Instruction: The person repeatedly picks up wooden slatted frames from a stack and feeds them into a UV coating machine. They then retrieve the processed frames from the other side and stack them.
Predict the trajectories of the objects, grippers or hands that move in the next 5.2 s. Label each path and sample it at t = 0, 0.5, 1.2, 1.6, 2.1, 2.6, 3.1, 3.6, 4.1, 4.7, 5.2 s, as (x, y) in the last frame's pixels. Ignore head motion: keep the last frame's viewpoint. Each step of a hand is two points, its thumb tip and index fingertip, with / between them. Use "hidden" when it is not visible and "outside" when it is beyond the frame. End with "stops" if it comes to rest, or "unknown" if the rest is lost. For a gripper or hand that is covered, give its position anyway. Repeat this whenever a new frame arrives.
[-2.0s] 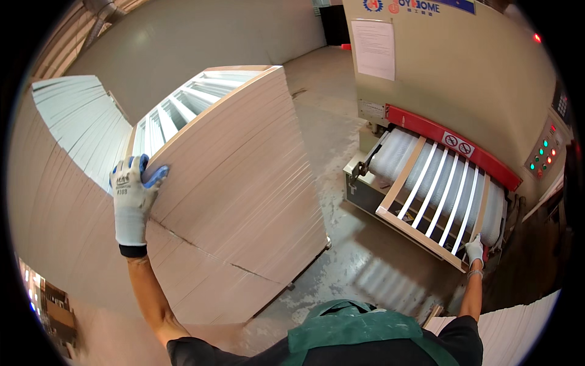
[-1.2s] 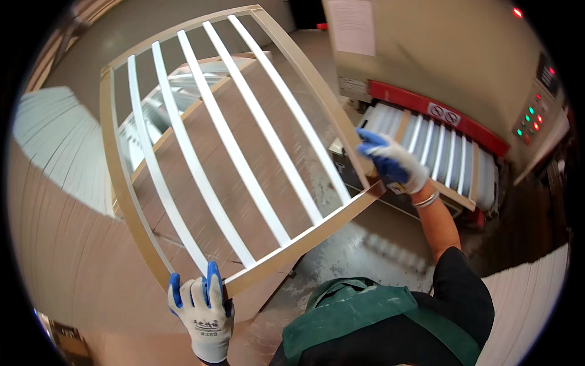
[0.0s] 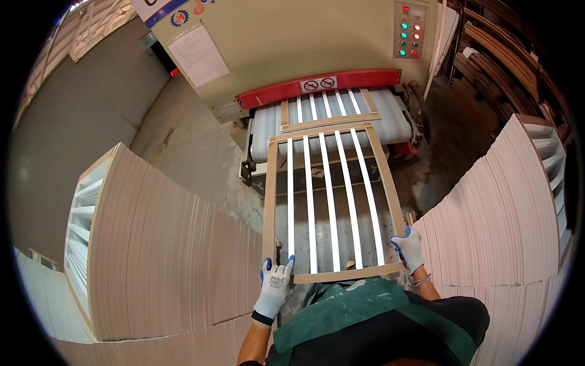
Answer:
wooden frame with white slats: (330, 197) (329, 181) (328, 162) (327, 150) (324, 137) (319, 117) stops
wooden frame with white slats: (84, 220) (84, 220) (84, 220) (84, 220) (80, 234) (107, 247) (166, 236) (299, 189) (345, 202) (345, 184) (342, 167)
left hand: (291, 283)/(292, 258) (291, 260)/(292, 237) (296, 236)/(294, 212) (209, 238)/(188, 219) (103, 299)/(83, 295) (159, 361)/(128, 351) (230, 365)/(202, 351) (273, 304)/(266, 278) (305, 294)/(304, 268) (311, 269)/(308, 243) (312, 247)/(307, 224)
right hand: (392, 238)/(397, 235) (391, 218)/(400, 204) (389, 198)/(396, 178) (385, 183)/(391, 164) (381, 162)/(384, 146) (329, 136)/(329, 132) (260, 215)/(259, 205) (376, 217)/(379, 208) (404, 235)/(410, 232) (399, 209)/(407, 199) (400, 200)/(407, 183)

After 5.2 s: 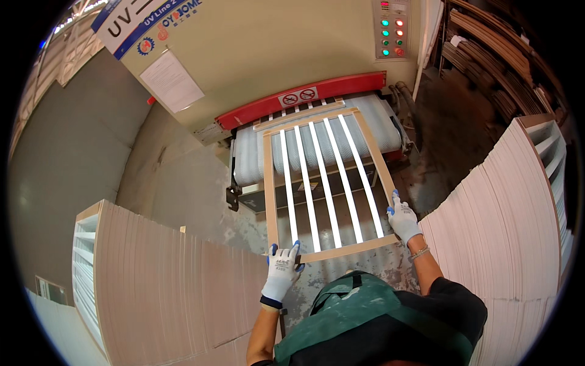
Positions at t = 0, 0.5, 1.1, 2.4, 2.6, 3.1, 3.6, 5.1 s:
wooden frame with white slats: (327, 181) (322, 168) (319, 147) (308, 135) (308, 135) (308, 135) (308, 135) hidden
wooden frame with white slats: (87, 270) (87, 270) (80, 281) (247, 218) (290, 221) (320, 227) (321, 204) (310, 157)
left hand: (302, 264)/(296, 243) (189, 283)/(168, 270) (114, 338)/(97, 337) (258, 341)/(251, 336) (279, 325)/(273, 317) (299, 316)/(295, 307) (302, 293)/(296, 281) (125, 347)/(105, 345)
right hand: (390, 210)/(397, 191) (383, 192)/(389, 175) (380, 163)/(382, 146) (339, 237)/(341, 225) (370, 245)/(373, 235) (387, 253)/(391, 249) (386, 229)/(394, 213) (376, 178)/(378, 159)

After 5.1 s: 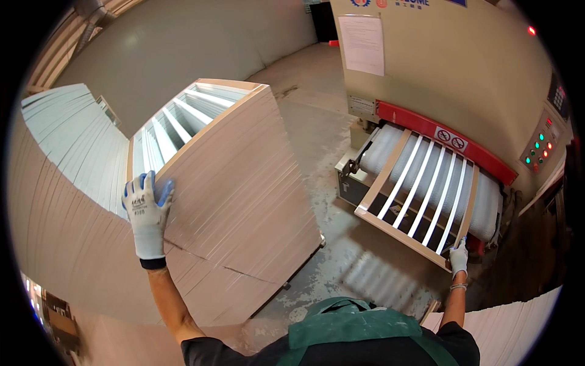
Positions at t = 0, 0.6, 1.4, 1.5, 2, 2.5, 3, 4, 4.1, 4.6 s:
wooden frame with white slats: (424, 190) (437, 172) (437, 172) (437, 172) (437, 172) (437, 172) (437, 172) hidden hidden hidden
wooden frame with white slats: (178, 126) (196, 149) (347, 187) (379, 203) (418, 254) (433, 245) (444, 228) (433, 197) (434, 197) (439, 200)
left hand: (170, 190)/(151, 174) (179, 250)/(164, 231) (276, 287)/(279, 280) (291, 286)/(296, 278) (324, 301)/(333, 288) (341, 291)/(351, 279) (357, 275)/(365, 263) (170, 198)/(145, 181) (169, 200)/(144, 182) (165, 212)/(149, 198)
right hand: (453, 248)/(465, 236) (428, 195)/(429, 190) (400, 261)/(406, 256) (414, 274)/(421, 270) (422, 319)/(428, 319) (432, 306)/(443, 302) (442, 287)/(460, 275) (459, 252)/(473, 239) (460, 251)/(473, 237) (451, 218)/(463, 202)

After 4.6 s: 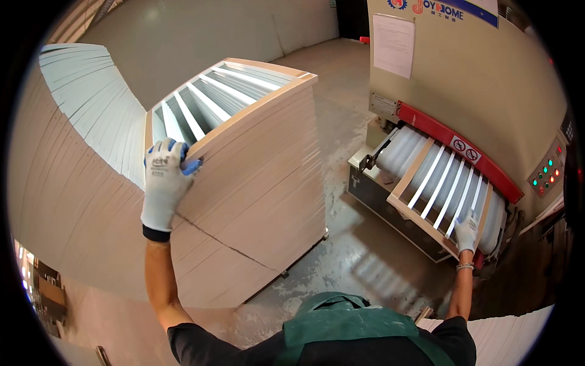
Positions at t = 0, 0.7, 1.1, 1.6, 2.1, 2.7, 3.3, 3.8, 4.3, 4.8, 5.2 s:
wooden frame with white slats: (210, 103) (277, 154) (373, 186) (404, 241) (414, 232) (424, 217) (430, 206) (435, 192) (448, 174) stops
wooden frame with white slats: hidden (214, 104) (214, 104) (214, 104) (214, 104) (214, 104) (214, 104) (210, 102) (228, 123) (245, 147) (339, 178)
left hand: (197, 167)/(185, 151) (232, 276)/(235, 263) (284, 265)/(289, 257) (319, 279)/(330, 269) (340, 271)/(351, 260) (359, 256)/(368, 243) (269, 176)/(260, 152) (204, 162)/(188, 146) (216, 210)/(202, 188) (229, 262)/(227, 248) (266, 274)/(269, 264)
right hand: (457, 221)/(470, 208) (375, 197)/(374, 185) (409, 257)/(416, 253) (416, 307)/(422, 307) (431, 291)/(438, 292) (433, 290)/(453, 280) (446, 268)/(463, 258) (456, 252)/(470, 241) (438, 195)/(438, 191) (348, 193)/(348, 182) (388, 265)/(395, 261)

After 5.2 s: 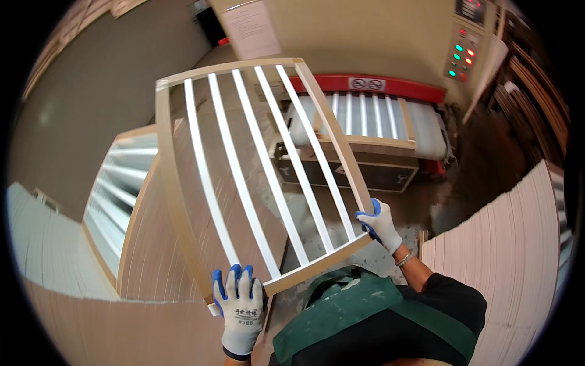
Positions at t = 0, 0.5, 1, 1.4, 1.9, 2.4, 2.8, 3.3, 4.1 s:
wooden frame with white slats: (265, 169) (371, 189) (383, 185) (384, 168) (380, 154) (371, 146) (368, 142) (366, 128) (366, 128)
wooden frame with white slats: (119, 192) (119, 192) (119, 192) (119, 192) (119, 192) (119, 192) (114, 188) (135, 204) (268, 178)
left hand: (259, 294)/(255, 284) (317, 279)/(321, 263) (328, 266)/(332, 249) (334, 247)/(337, 232) (338, 231)/(337, 214) (175, 224)/(151, 208) (141, 253)/(117, 244) (178, 295)/(155, 286) (259, 304)/(257, 298)
right hand: (358, 215)/(361, 209) (415, 253)/(425, 247) (420, 246)/(426, 244) (421, 229)/(437, 211) (419, 214)/(430, 195) (420, 194)/(428, 176) (420, 177)/(426, 159) (360, 152)/(356, 146) (353, 212)/(357, 206)

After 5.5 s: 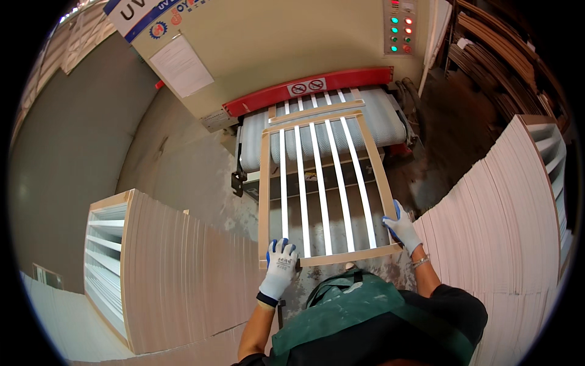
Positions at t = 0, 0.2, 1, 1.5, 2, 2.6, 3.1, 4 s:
wooden frame with white slats: (324, 185) (322, 178) (319, 155) (320, 144) (312, 125) stops
wooden frame with white slats: (107, 256) (107, 256) (107, 256) (111, 257) (150, 261) (198, 229) (310, 195) (335, 190)
left hand: (299, 269)/(295, 252) (301, 259)/(296, 243) (185, 276)/(165, 265) (143, 308)/(124, 304) (190, 346)/(167, 339) (243, 340)/(237, 333) (285, 304)/(286, 291) (305, 278)/(308, 262)
right hand: (384, 220)/(395, 199) (387, 225)/(396, 200) (383, 187)/(388, 167) (380, 165)/(380, 147) (294, 163)/(288, 165) (290, 229)/(294, 221) (386, 241)/(393, 233) (397, 228)/(403, 223)

